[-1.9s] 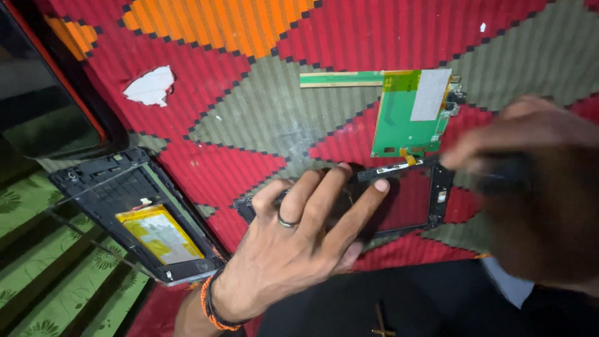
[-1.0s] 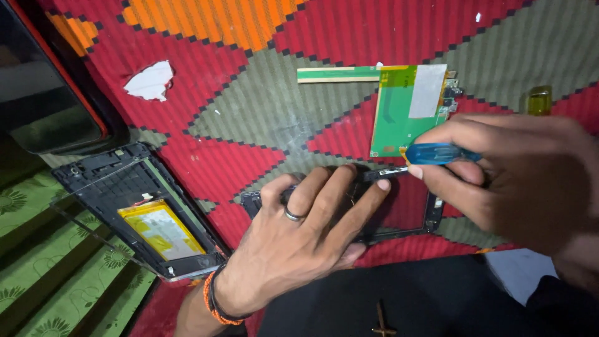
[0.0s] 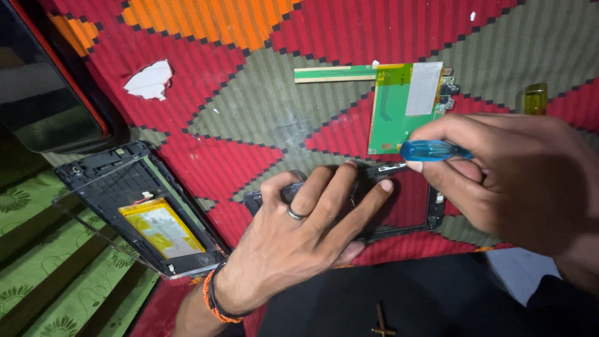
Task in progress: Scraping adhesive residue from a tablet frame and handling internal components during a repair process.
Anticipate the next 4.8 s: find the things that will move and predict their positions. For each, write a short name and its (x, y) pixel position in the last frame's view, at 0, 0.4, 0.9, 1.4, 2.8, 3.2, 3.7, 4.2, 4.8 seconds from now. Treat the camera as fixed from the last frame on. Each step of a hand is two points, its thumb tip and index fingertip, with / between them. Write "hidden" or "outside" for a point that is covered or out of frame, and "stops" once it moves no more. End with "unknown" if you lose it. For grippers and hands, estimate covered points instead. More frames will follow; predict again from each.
blue-handled screwdriver: (431, 152) (438, 150) (440, 152) (472, 96) (486, 110) (490, 120) (517, 153) (473, 148) (474, 153)
left hand: (366, 234)/(382, 184) (364, 232)/(382, 184) (363, 236)/(381, 184) (360, 245)/(378, 184) (378, 242)/(393, 176) (377, 235)/(392, 173) (376, 236)/(390, 173) (375, 236)/(390, 172) (373, 232)/(389, 172)
right hand: (435, 164)/(426, 150) (431, 165)/(425, 147) (433, 165)/(428, 152) (432, 126)/(454, 59) (429, 128)/(456, 114) (427, 136)/(453, 126) (432, 166)/(456, 148) (412, 158)/(435, 146) (411, 167)/(437, 178)

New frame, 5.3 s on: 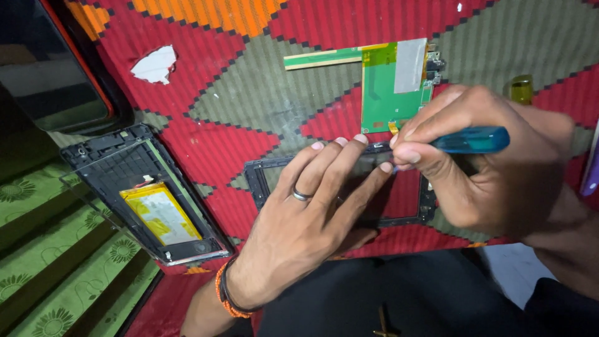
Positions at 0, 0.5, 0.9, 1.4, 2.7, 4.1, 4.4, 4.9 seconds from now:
blue-handled screwdriver: (454, 142) (451, 140) (492, 128) outside outside (585, 94) (595, 97) outside
left hand: (369, 230)/(385, 159) (370, 228)/(385, 158) (372, 227)/(385, 162) (367, 237)/(387, 173) outside outside outside outside
right hand: (394, 153)/(417, 141) (390, 149)/(411, 140) (452, 164)/(425, 135) (567, 93)/(585, 73) (548, 70)/(573, 55) (529, 76)/(541, 61) (529, 73)/(552, 64) (552, 69)/(592, 60)

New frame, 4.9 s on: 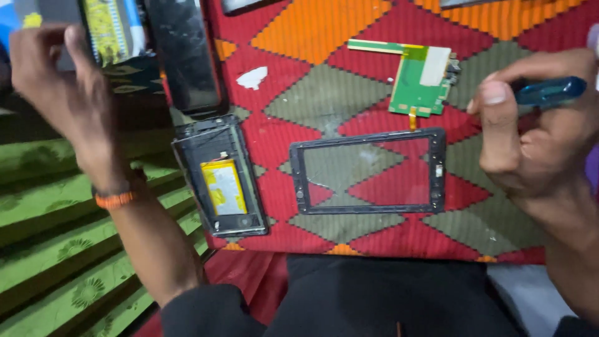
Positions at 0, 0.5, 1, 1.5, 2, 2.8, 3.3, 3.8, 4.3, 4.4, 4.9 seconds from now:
blue-handled screwdriver: (535, 95) (574, 77) (472, 60) (475, 47) (466, 31) (504, 49) (508, 54) (437, 138) (439, 140) (437, 139) (434, 147)
green circuit board: (422, 81) (422, 81) (421, 85) (417, 86) (414, 72) (407, 58) stops
black tablet frame with cracked glass: (368, 173) (366, 171) (366, 172) (365, 175) (362, 164) (354, 160) (358, 158) (360, 152) stops
left hand: (65, 23)/(69, 38) (368, 217)/(385, 166) (368, 209)/(386, 155) (361, 219)/(379, 158) (360, 211)/(378, 149) (379, 159)/(384, 137) (381, 158)/(388, 137) (385, 157)/(386, 133) (389, 154)/(391, 143) (387, 154)/(394, 145) (378, 155)/(384, 143)
right hand: (493, 77)/(513, 71) (541, 64)/(542, 60) (433, 103)/(464, 37) (442, 66)/(458, 35) (433, 43)/(456, 22) (477, 59)/(484, 38) (482, 60)/(491, 50) (399, 148)/(403, 136) (396, 149)/(403, 146) (396, 152)/(405, 146) (398, 155)/(404, 142)

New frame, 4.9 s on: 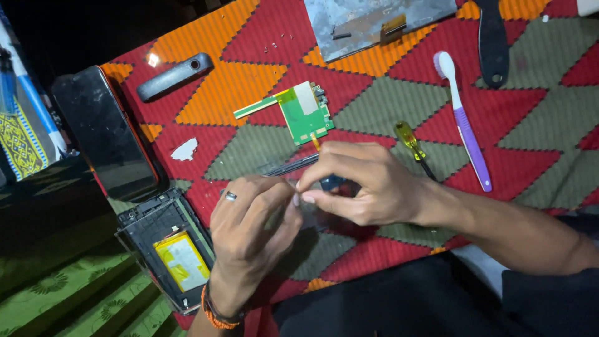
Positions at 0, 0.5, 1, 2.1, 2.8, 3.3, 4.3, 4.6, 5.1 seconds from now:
blue-handled screwdriver: (333, 183) (341, 202) (337, 203) (341, 188) (334, 193) (337, 206) (334, 202) (338, 198) (334, 201)
left hand: (295, 201)/(292, 192) (296, 200)/(291, 190) (296, 203)/(291, 195) (298, 200)/(291, 192) (302, 200)/(291, 200) (289, 204)/(287, 196) (296, 211)/(293, 204) (301, 215)/(290, 210) (297, 212)/(291, 212)
right hand: (310, 196)/(307, 186) (308, 193)/(306, 190) (310, 191)/(310, 187) (308, 193)/(310, 184) (304, 194)/(307, 189) (310, 197)/(302, 192) (313, 197)/(316, 192) (319, 196)/(319, 193) (313, 200)/(316, 199)

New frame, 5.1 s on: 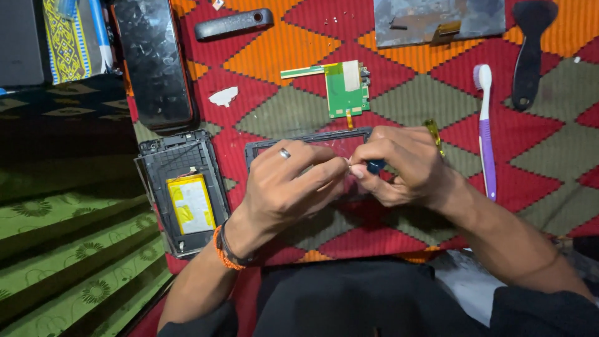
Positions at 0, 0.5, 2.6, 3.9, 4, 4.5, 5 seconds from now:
blue-handled screwdriver: (375, 166) (371, 169) (481, 144) (379, 109) stops
left hand: (342, 166)/(342, 161) (344, 167)/(340, 161) (319, 210)/(316, 151) (223, 196)/(156, 168) (224, 195)/(158, 168) (216, 191)/(151, 166) (230, 178)/(159, 153)
right hand: (354, 162)/(359, 160) (351, 164)/(353, 162) (460, 174)/(457, 161) (395, 112)/(379, 101) (394, 111)/(379, 103) (390, 108)/(376, 101) (389, 107)/(377, 98)

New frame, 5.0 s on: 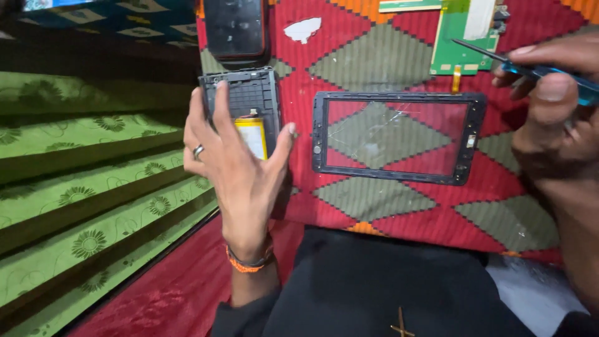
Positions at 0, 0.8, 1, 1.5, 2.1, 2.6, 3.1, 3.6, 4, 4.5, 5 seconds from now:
blue-handled screwdriver: (524, 69) (571, 55) (568, 45) (552, 41) (541, 42) (552, 50) (528, 58) (525, 56) (520, 56) stops
black tablet frame with cracked glass: (396, 137) (402, 141) (402, 140) (404, 138) (415, 135) (416, 133) (416, 134) (409, 134) stops
left hand: (298, 130)/(228, 87) (399, 179)/(435, 107) (399, 185)/(436, 110) (404, 185)/(438, 107) (418, 183)/(451, 107) (451, 133)/(457, 95) (449, 134)/(461, 84) (439, 137)/(452, 65) (429, 189)/(451, 97) (424, 185)/(454, 108) (417, 185)/(453, 113)
right hand: (547, 73)/(524, 57) (538, 34)/(540, 25) (539, 36)/(540, 23) (521, 47)/(538, 14) (518, 48)/(526, 24) (525, 47)/(533, 27) (518, 62)/(516, 39) (514, 60)/(507, 38) (512, 62)/(504, 38) (496, 60)/(498, 37) (496, 62)/(497, 38)

